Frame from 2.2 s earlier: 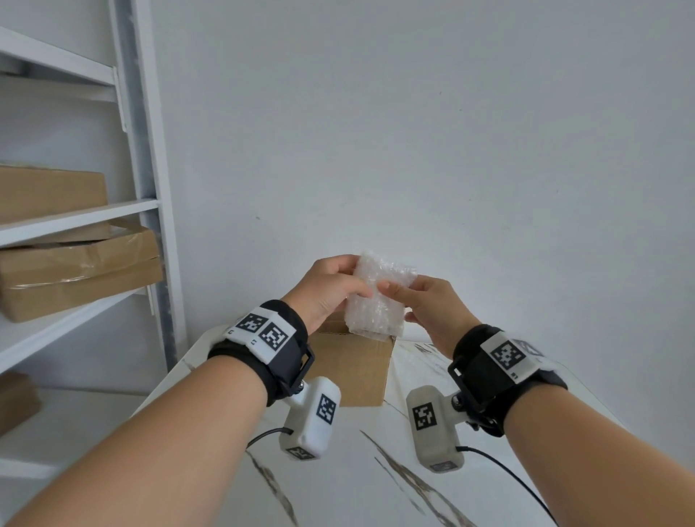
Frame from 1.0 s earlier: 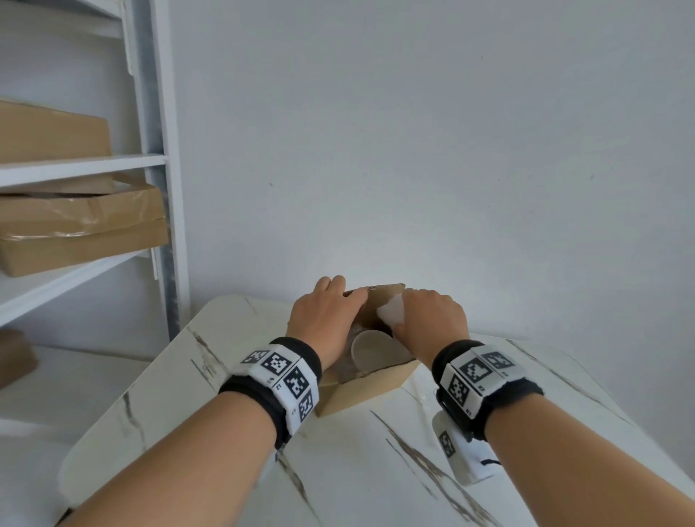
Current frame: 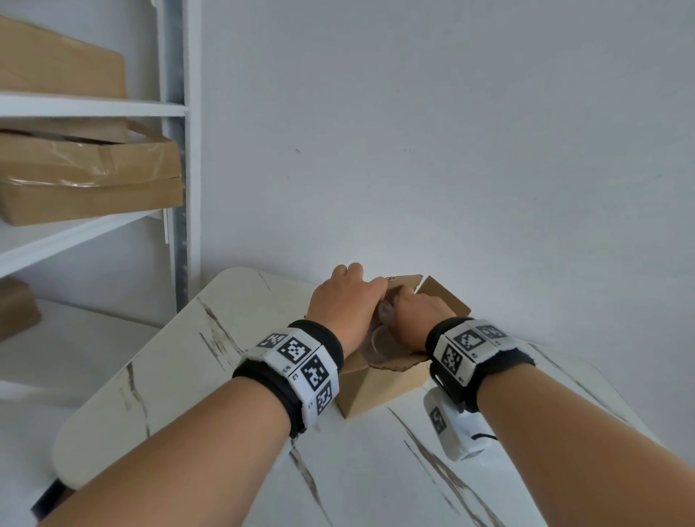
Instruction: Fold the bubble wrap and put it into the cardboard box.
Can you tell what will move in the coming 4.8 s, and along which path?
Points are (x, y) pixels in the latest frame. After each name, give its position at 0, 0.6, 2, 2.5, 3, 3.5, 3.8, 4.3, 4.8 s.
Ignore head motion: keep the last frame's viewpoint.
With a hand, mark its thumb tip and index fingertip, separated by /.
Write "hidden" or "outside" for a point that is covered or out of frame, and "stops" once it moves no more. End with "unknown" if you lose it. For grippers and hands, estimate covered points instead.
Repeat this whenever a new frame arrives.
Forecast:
small cardboard box: (382, 364) (389, 367) (381, 363) (388, 364) (386, 361) (401, 366) (405, 364) (400, 359) (412, 355)
small folded bubble wrap: (386, 312) hidden (399, 317) (406, 329) (406, 332) (421, 333) (425, 332) (426, 328) (440, 340)
left hand: (367, 298)/(377, 289) (380, 308)/(380, 313) (388, 344)/(367, 358) (393, 344)/(371, 360) (390, 347)/(368, 363) (383, 294)/(389, 263) (386, 286)/(384, 293) (377, 288)/(390, 287) (382, 316)/(395, 306)
right hand: (389, 307)/(402, 303) (404, 307)/(415, 289) (412, 304)/(413, 309) (416, 316)/(415, 316) (417, 324)/(413, 325) (421, 318)/(418, 321) (439, 327)/(432, 329) (443, 309)/(435, 315) (448, 328)/(445, 336)

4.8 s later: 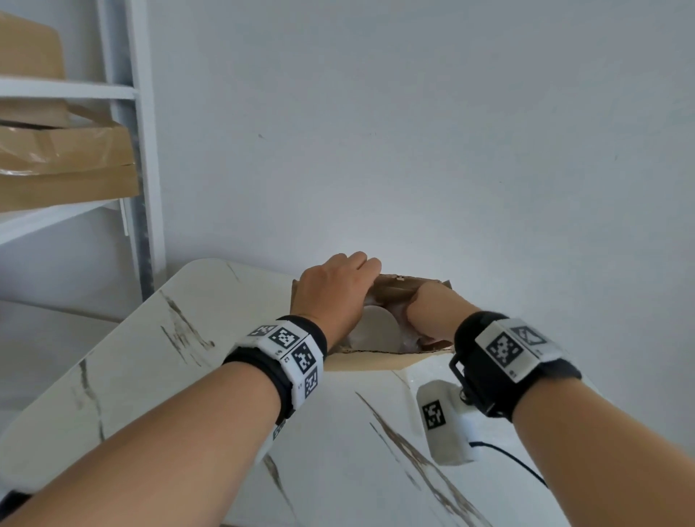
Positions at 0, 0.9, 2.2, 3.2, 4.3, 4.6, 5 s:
small cardboard box: (371, 339) (389, 336) (380, 324) (390, 329) (409, 343) stops
clear bubble wrap sheet: (432, 375) (432, 375) (432, 375) (472, 396) (472, 273) (482, 311) (489, 285)
left hand: (347, 302)/(358, 292) (371, 278)/(363, 268) (339, 267)/(353, 243) (360, 266)/(370, 268) (357, 224)/(365, 190) (387, 251)/(386, 188) (360, 236)/(356, 214)
right hand: (411, 311)/(410, 319) (411, 331)/(415, 335) (428, 291)/(401, 288) (451, 373)/(451, 377) (444, 285)/(436, 263) (468, 282)/(466, 237) (466, 257)/(478, 249)

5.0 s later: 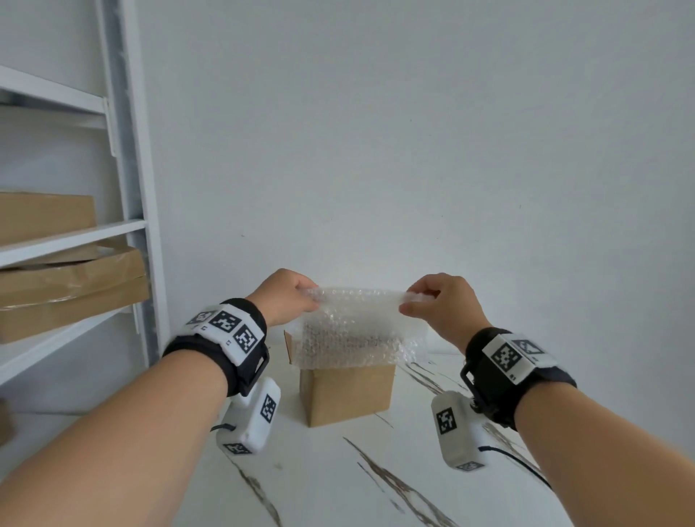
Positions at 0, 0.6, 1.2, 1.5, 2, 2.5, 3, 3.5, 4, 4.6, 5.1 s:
small cardboard box: (345, 378) (345, 378) (345, 378) (345, 378) (342, 384) (317, 396) (331, 395) (345, 376) (356, 370) (361, 375) (361, 375)
clear bubble wrap sheet: (358, 326) (349, 254) (363, 279) (381, 274) (364, 310) (362, 359) (356, 364) (342, 365) (354, 366) stops
left hand: (320, 304)/(317, 287) (340, 262)/(339, 256) (355, 271)/(328, 283) (320, 275)/(326, 283) (342, 389)/(323, 365) (347, 398)/(334, 340) (350, 399)/(334, 341) (346, 405)/(340, 328) (345, 371)/(344, 358) (334, 368)/(334, 363) (339, 363)/(345, 353)
right hand: (399, 306)/(406, 299) (386, 260)/(412, 246) (385, 286)/(382, 289) (402, 278)/(398, 281) (383, 316)/(383, 321) (384, 354)/(386, 344) (355, 379)/(335, 353) (351, 378)/(350, 356) (356, 376)/(354, 363) (375, 373)/(374, 370) (365, 375)/(365, 366)

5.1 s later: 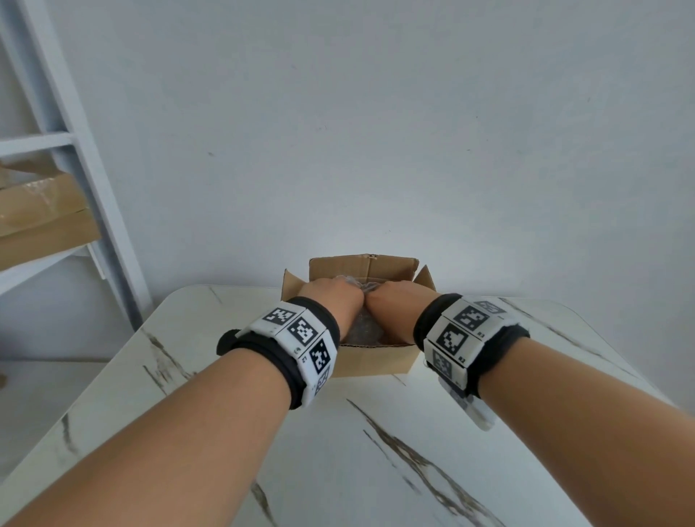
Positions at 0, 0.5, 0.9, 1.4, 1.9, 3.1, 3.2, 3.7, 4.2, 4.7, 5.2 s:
clear bubble wrap sheet: (364, 321) (366, 329) (367, 330) (365, 332) (368, 330) (367, 325) (365, 323) (367, 329) (369, 321) (370, 319) (366, 305)
left hand: (340, 314)/(347, 300) (335, 320)/(348, 309) (333, 315)/(344, 296) (342, 319)/(342, 308) (341, 313)/(346, 304) (338, 319)/(338, 320) (337, 320)/(333, 322) (338, 320)/(332, 314) (346, 308)/(341, 311) (348, 311)/(339, 309) (324, 267)/(333, 268)
right hand: (372, 327)/(372, 316) (379, 333)/(373, 312) (380, 336)/(373, 312) (378, 333)/(360, 300) (377, 328)/(361, 300) (374, 332)/(372, 316) (375, 327)/(376, 319) (378, 327)/(374, 305) (379, 318)/(377, 315) (380, 315)/(372, 312) (365, 279)/(361, 282)

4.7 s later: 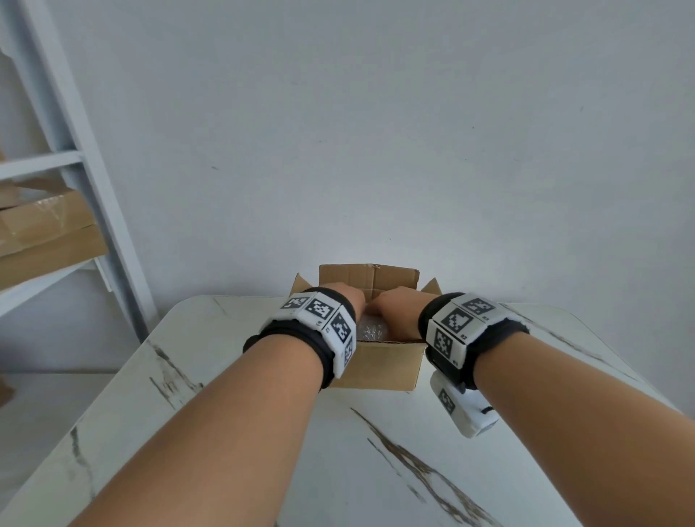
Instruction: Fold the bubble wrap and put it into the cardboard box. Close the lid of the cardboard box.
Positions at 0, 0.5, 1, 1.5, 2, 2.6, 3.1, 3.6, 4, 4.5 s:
small cardboard box: (378, 348) (378, 348) (349, 355) (361, 348) (370, 346) (370, 353) stops
left hand: (350, 320)/(341, 318) (326, 278)/(335, 278) (301, 284)/(310, 285) (326, 311)/(340, 286) (338, 318)/(338, 280) (361, 291)/(347, 294) (360, 299)/(346, 297) (355, 316)/(324, 245) (353, 315)/(339, 285) (337, 304)/(343, 289)
right hand: (382, 323)/(374, 320) (366, 289)/(362, 291) (330, 307)/(336, 278) (363, 298)/(361, 275) (451, 292)/(424, 274) (375, 303)/(384, 310) (385, 284)/(395, 314) (390, 311)/(403, 253) (391, 311)/(393, 270) (395, 314)/(390, 302)

